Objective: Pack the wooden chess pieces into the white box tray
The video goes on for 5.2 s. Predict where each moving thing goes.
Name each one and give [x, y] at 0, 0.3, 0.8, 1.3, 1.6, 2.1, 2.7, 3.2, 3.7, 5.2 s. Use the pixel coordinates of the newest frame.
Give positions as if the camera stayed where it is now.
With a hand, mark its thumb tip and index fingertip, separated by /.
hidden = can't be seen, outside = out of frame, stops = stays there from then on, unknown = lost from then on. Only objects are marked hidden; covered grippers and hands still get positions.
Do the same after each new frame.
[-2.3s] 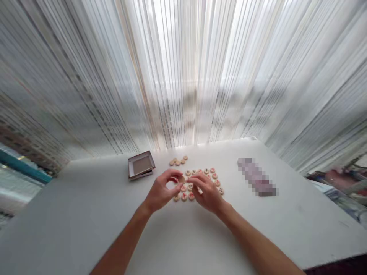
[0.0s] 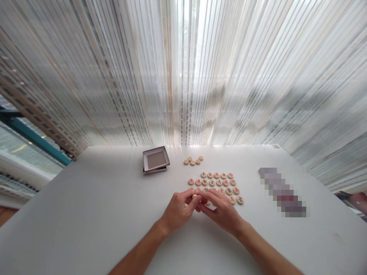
left hand: [203, 198]/[205, 202] [199, 194]/[204, 203] [202, 197]/[207, 194] [198, 191]/[206, 197] [201, 194]/[205, 196] [204, 202]/[204, 193] [205, 203]/[204, 195] [201, 201]/[203, 194] stops
right hand: [200, 204]/[195, 194] [200, 203]/[197, 194] [204, 199]/[198, 190] [205, 198]/[200, 190] [206, 196]/[200, 192] [205, 195]/[204, 195] [203, 197]/[205, 196] [204, 196]/[204, 195] [205, 196]/[203, 193] [203, 198]/[201, 193]

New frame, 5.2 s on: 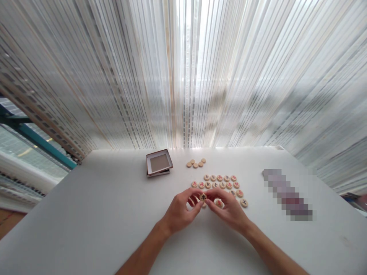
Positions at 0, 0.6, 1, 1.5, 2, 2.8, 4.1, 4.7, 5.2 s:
round wooden chess piece with black character: [203, 197] [194, 186] [189, 180] [199, 173] [201, 176] stops
round wooden chess piece with black character: [201, 164] [201, 164] [201, 164] [201, 164] [201, 164] [200, 161] [203, 201] stops
left hand: [203, 203]/[205, 194] [194, 188]/[191, 185] [190, 183]/[187, 178] [202, 173]/[200, 172] [202, 174]/[201, 174] [204, 164]/[203, 160] [205, 205]/[204, 199] [202, 199]/[201, 195] [204, 202]/[198, 198]
right hand: [207, 201]/[204, 196] [232, 177]/[230, 174] [245, 168]/[244, 167] [241, 168]/[238, 168] [240, 167]/[237, 168] [240, 167]/[238, 167] [207, 204]/[205, 201] [206, 204]/[203, 195] [206, 206]/[200, 195]

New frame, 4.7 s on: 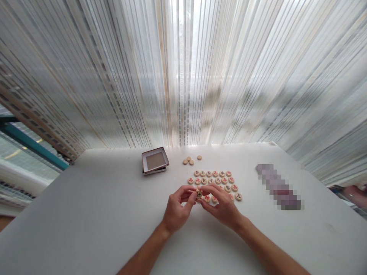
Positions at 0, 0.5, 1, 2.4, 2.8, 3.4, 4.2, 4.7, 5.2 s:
round wooden chess piece with black character: [198, 194] [197, 195] [195, 198] [200, 200] [199, 196] [199, 194] [199, 198] [198, 194] [178, 179]
left hand: [197, 194]/[197, 191] [200, 198]/[194, 194] [203, 201]/[191, 199] [199, 195]/[196, 196] [198, 195]/[196, 192] [200, 198]/[198, 192] [203, 202]/[201, 195] [198, 198]/[197, 192] [182, 181]/[178, 177]
right hand: [201, 199]/[199, 191] [202, 201]/[195, 190] [198, 205]/[193, 196] [200, 202]/[195, 192] [201, 200]/[195, 190] [202, 199]/[197, 191] [202, 197]/[201, 196] [206, 194]/[202, 192] [238, 164]/[236, 163]

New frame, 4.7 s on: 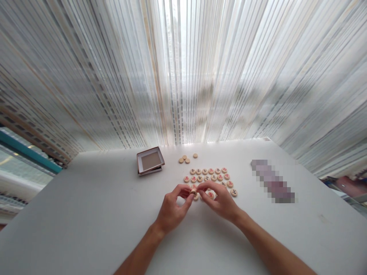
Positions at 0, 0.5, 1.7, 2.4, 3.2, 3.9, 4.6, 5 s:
round wooden chess piece with black character: [194, 191] [174, 178] [185, 171] stops
round wooden chess piece with black character: [195, 156] [195, 156] [195, 156] [195, 156] [195, 168] [195, 183] [193, 193] [196, 193]
left hand: [193, 195]/[192, 190] [177, 180]/[174, 175] [190, 169]/[187, 169] [185, 157]/[184, 156] [201, 157]/[202, 156] [196, 189]/[195, 183] [197, 195]/[191, 193] [195, 188]/[194, 188]
right hand: [200, 191]/[197, 190] [233, 160]/[231, 159] [232, 159]/[230, 159] [232, 159]/[230, 159] [234, 158]/[231, 158] [200, 194]/[194, 187] [197, 196]/[192, 191] [196, 196]/[193, 189]

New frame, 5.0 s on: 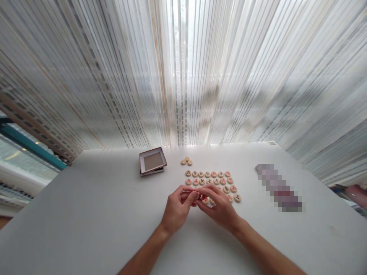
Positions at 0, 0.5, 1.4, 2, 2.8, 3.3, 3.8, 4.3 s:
round wooden chess piece with black character: [198, 196] [198, 193] [199, 194] [198, 194] [198, 197] [198, 195] [179, 177] [180, 173]
left hand: [197, 192]/[197, 191] [198, 194]/[198, 190] [200, 200]/[200, 192] [200, 198]/[199, 190] [197, 194]/[197, 194] [197, 195]/[197, 192] [180, 178]/[178, 176] [181, 173]/[180, 172]
right hand: [198, 200]/[195, 192] [201, 198]/[196, 187] [201, 196]/[200, 194] [203, 197]/[200, 192] [200, 203]/[197, 197] [200, 201]/[197, 194] [216, 180]/[212, 176] [233, 165]/[231, 163]

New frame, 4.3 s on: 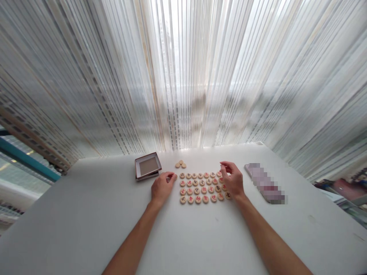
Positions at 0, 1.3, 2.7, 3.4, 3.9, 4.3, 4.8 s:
round wooden chess piece with black character: [177, 165] [180, 162] [186, 195] [189, 193] [189, 192] [188, 192] [187, 190]
left hand: [175, 176]/[174, 176] [181, 162]/[180, 159] [192, 198]/[186, 196] [189, 194]/[189, 191] [190, 196]/[188, 192] [193, 197]/[187, 198] [189, 193]/[187, 190]
right hand: [222, 166]/[221, 163] [228, 163]/[226, 162] [192, 201]/[186, 192] [193, 199]/[187, 187] [194, 199]/[186, 187] [192, 200]/[186, 190] [194, 197]/[187, 188]

